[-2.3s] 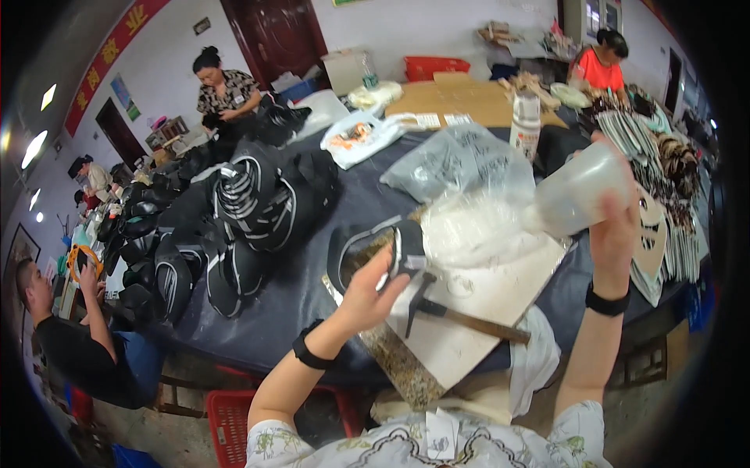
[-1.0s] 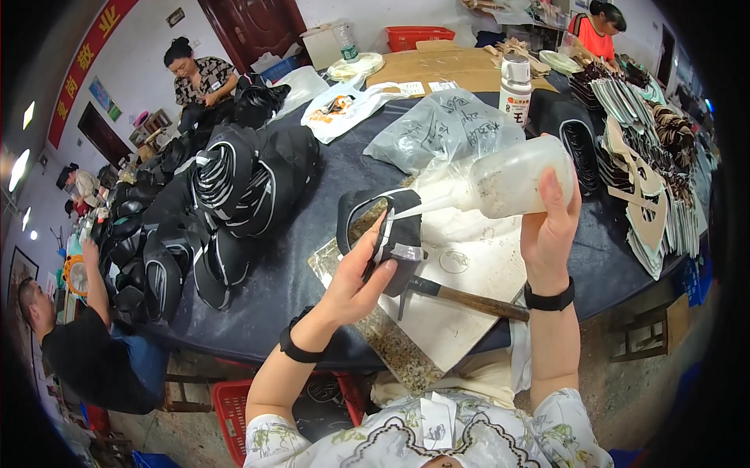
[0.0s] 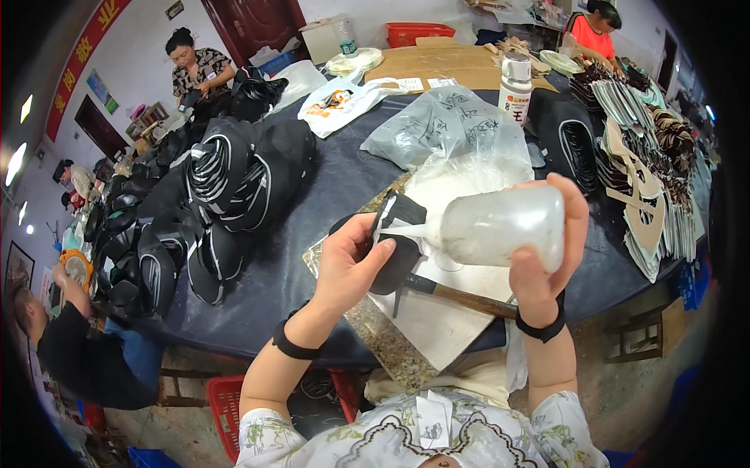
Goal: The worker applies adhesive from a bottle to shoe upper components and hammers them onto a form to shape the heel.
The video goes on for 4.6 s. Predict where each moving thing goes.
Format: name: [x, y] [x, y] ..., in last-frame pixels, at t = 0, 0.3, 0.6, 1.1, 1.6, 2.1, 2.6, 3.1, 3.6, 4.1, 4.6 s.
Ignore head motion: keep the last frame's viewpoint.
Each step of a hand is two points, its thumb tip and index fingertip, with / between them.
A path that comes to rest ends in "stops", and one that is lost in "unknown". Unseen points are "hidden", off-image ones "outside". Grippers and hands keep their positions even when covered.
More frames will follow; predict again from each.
translucent plastic glue bottle: [495, 228] [493, 227] [495, 225] [551, 165] [610, 198] [597, 228] stops
black shoe upper with gray trim: [389, 240] [389, 242] [388, 242] [390, 241] [391, 237] [397, 256] [302, 394] [417, 422] [420, 386] stops
left hand: [393, 243]/[393, 223] [395, 240]/[396, 220] [395, 244]/[395, 219] [381, 249]/[381, 215] [378, 249]/[385, 217] [393, 298]/[415, 272] [246, 412]/[245, 384] [397, 438]/[394, 419] [401, 392]/[398, 368] [402, 385]/[399, 373] [399, 384]/[398, 376]
right hand: [530, 243]/[565, 169] [501, 260]/[559, 182] [507, 258]/[562, 183] [569, 183]/[595, 151] [587, 215]/[582, 203] [494, 287]/[484, 244] [309, 409]/[306, 400] [443, 413]/[442, 408] [437, 375]/[439, 367] [427, 380]/[426, 370] [438, 380]/[422, 374]

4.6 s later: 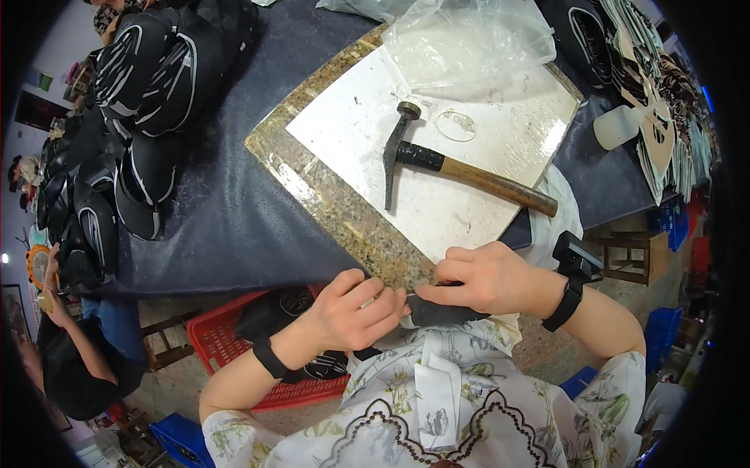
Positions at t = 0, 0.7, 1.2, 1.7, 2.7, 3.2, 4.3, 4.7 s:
black shoe upper with gray trim: [434, 310] [433, 303] [436, 301] [438, 302] [434, 304] [431, 313] [348, 327] [127, 212]
left hand: [400, 306]/[399, 296] [399, 312]/[405, 298] [415, 319]/[417, 303] [412, 319]/[415, 302] [411, 319]/[409, 307] [410, 309]/[411, 302] [128, 113]/[118, 105] [138, 101]/[129, 99]
right hand: [453, 297]/[431, 291] [465, 296]/[442, 289] [473, 297]/[448, 289] [474, 295]/[442, 293] [471, 297]/[439, 292] [444, 313]/[450, 298] [307, 291]/[309, 300] [182, 117]/[164, 100]

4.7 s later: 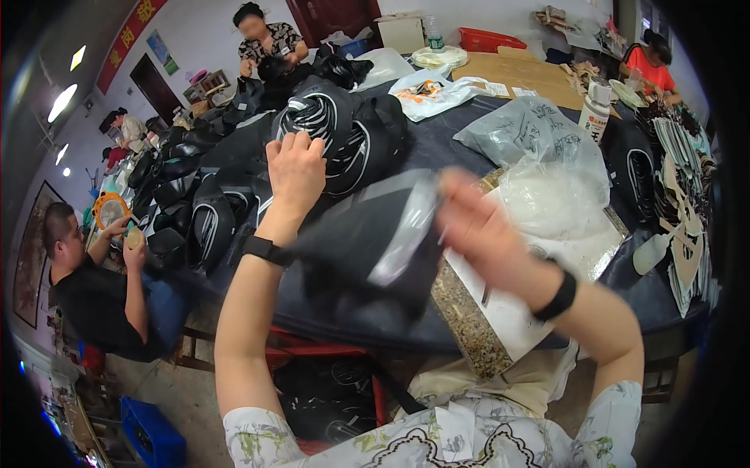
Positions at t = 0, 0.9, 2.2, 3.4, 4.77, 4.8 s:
black shoe upper with gray trim: [369, 240] [541, 127] [541, 127] [541, 127] hidden hidden
black shoe upper with gray trim: [316, 115] [319, 110] [551, 264] [489, 354] [497, 363] [497, 363]
left hand: [323, 160]/[319, 154] [284, 108]/[277, 106] [489, 294]/[499, 283] [434, 355]/[407, 336] [475, 382]/[485, 367] [475, 382]/[485, 368]
right hand: [446, 214]/[425, 197] [503, 222]/[489, 200] [523, 301]/[521, 285] [570, 334]/[564, 298] [508, 376]/[499, 370] [508, 376]/[499, 371]

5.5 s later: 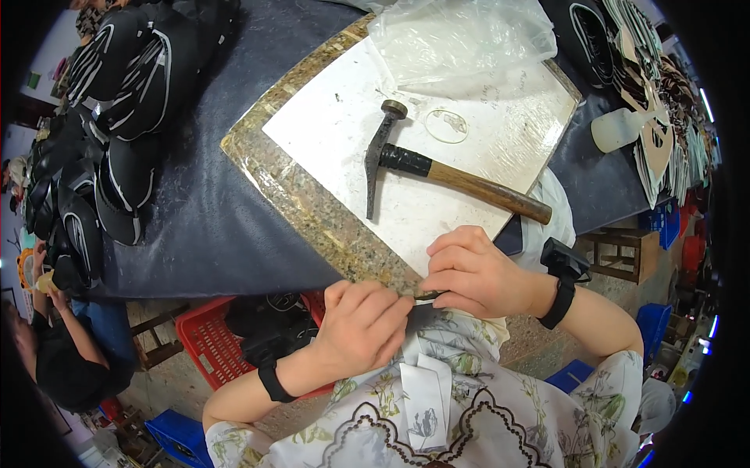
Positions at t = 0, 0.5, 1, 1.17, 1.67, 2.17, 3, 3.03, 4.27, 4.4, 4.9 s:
black shoe upper with gray trim: [422, 307] [424, 309] [424, 305] [424, 305] [421, 312] [433, 306] [420, 315] [420, 315] [416, 318] stops
hammer with wooden handle: [454, 178] [454, 178] [454, 178] [454, 178] [454, 178] [450, 170] [482, 309] [482, 309] [475, 320] [486, 315] [475, 319]
left hand: [402, 322]/[411, 301] [404, 316]/[411, 306] [401, 322]/[410, 309] [403, 320]/[407, 307] [400, 324]/[410, 311] [398, 325]/[411, 310] [402, 319]/[403, 303] [403, 320]/[403, 304] [396, 323]/[399, 315] [395, 324]/[398, 316] [402, 325]/[393, 313]
right hand: [442, 305]/[432, 294] [439, 307]/[433, 300] [451, 298]/[433, 305] [453, 297]/[433, 306] [448, 304]/[434, 306] [442, 191]/[422, 154] [482, 328]/[502, 304] [483, 328]/[502, 304] [470, 337]/[498, 314] stops

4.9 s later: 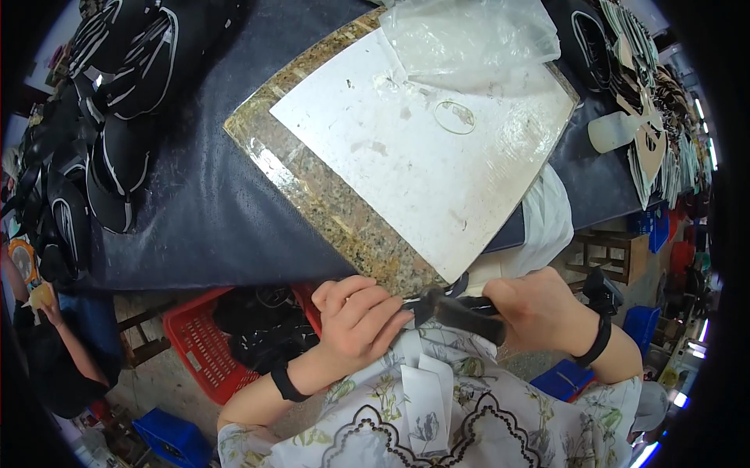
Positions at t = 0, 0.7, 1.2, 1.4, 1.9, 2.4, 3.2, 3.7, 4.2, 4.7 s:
left hand: [407, 316]/[400, 303] [410, 311]/[416, 304] [409, 313]/[404, 297] [403, 315]/[404, 308] [403, 315]/[404, 311] [406, 315]/[415, 303] [403, 316]/[408, 311] [394, 318]/[400, 311] [394, 317]/[402, 310] [411, 316]/[421, 302]

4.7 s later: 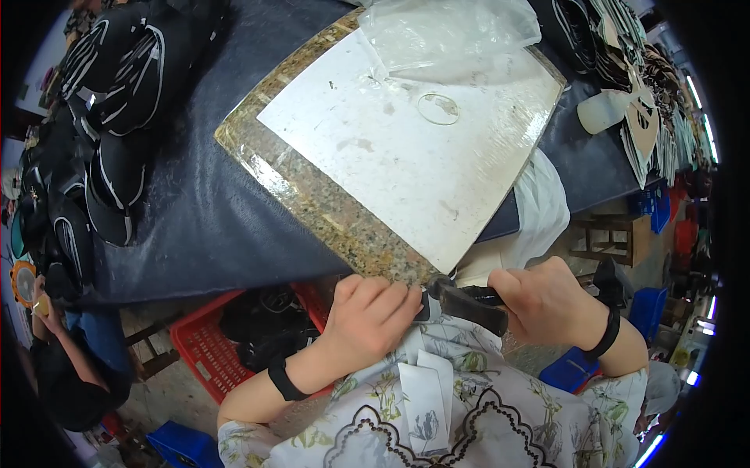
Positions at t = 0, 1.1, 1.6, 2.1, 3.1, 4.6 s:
black shoe upper with gray trim: [427, 308] [412, 304] [407, 303] [290, 380] [398, 245] [364, 211]
hammer with wooden handle: [480, 300] [463, 308] [500, 224] [471, 140] [533, 152] [533, 152]
left hand: [409, 310]/[417, 295] [400, 311]/[402, 306] [402, 308]/[363, 282] [188, 390]/[195, 360] [338, 150]/[337, 170] [352, 112]/[380, 91]
right hand: [484, 316]/[510, 293] [469, 322]/[501, 300] [484, 251]/[495, 223] [412, 145]/[413, 112] [402, 146]/[390, 149] [431, 133]/[367, 149]

